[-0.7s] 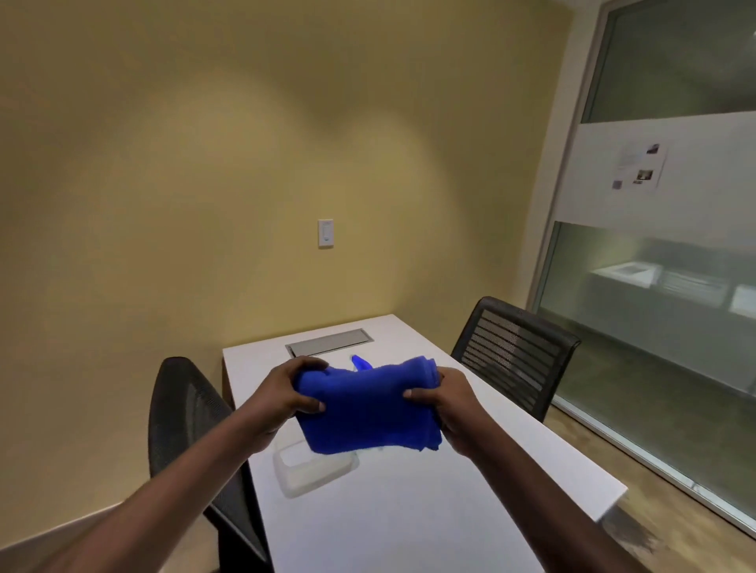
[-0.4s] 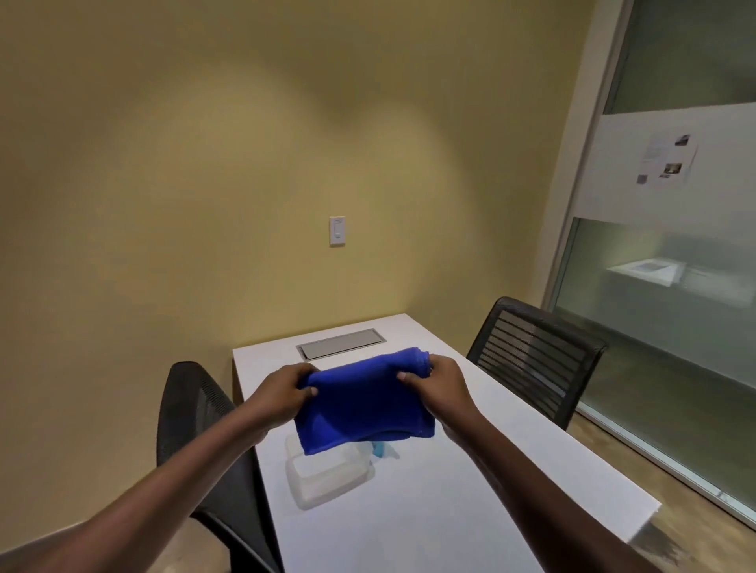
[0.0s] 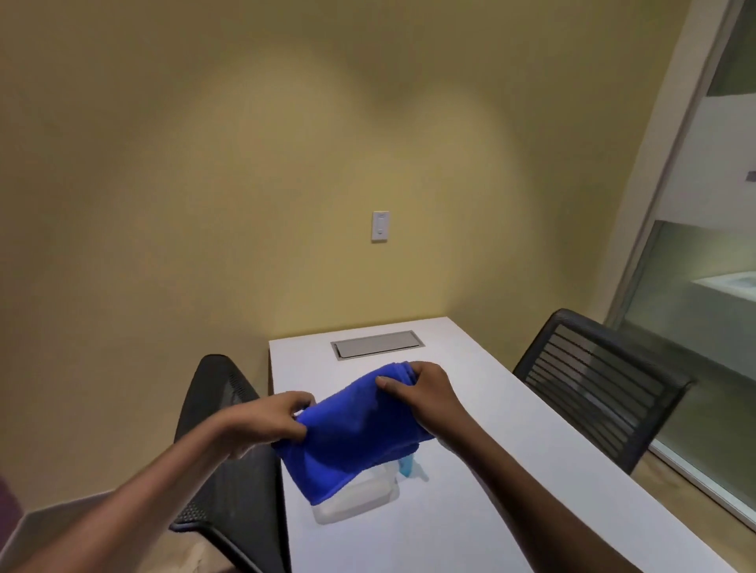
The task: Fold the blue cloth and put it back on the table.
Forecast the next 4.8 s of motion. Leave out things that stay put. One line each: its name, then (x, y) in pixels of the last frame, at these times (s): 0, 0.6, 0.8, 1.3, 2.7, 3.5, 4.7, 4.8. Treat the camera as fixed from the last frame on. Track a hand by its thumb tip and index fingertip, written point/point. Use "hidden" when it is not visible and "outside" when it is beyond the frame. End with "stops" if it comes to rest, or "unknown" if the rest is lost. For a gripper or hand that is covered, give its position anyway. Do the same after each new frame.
blue cloth: (352, 432) (377, 420) (359, 417) (338, 419) (340, 450) (334, 453) (344, 444) (344, 444)
left hand: (302, 438)/(311, 425) (373, 418)/(369, 409) (357, 411)/(353, 406) (334, 418)/(320, 402) (330, 444)/(319, 441) (328, 464)/(326, 457) (361, 461)/(339, 447) (361, 460)/(339, 445)
right hand: (376, 379)/(400, 396) (370, 343)/(370, 353) (384, 368)/(366, 400) (339, 416)/(338, 397) (343, 450)/(340, 450) (335, 465)/(336, 460) (398, 426)/(428, 410) (396, 428)/(423, 408)

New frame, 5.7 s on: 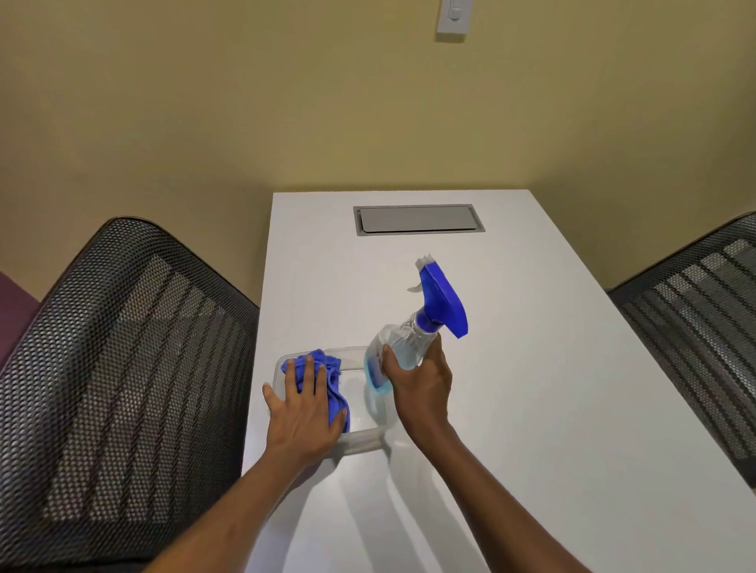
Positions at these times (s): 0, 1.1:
clear spray bottle with blue trigger: (409, 339) (371, 372)
right hand: (383, 347)/(408, 328) (343, 395)/(387, 356)

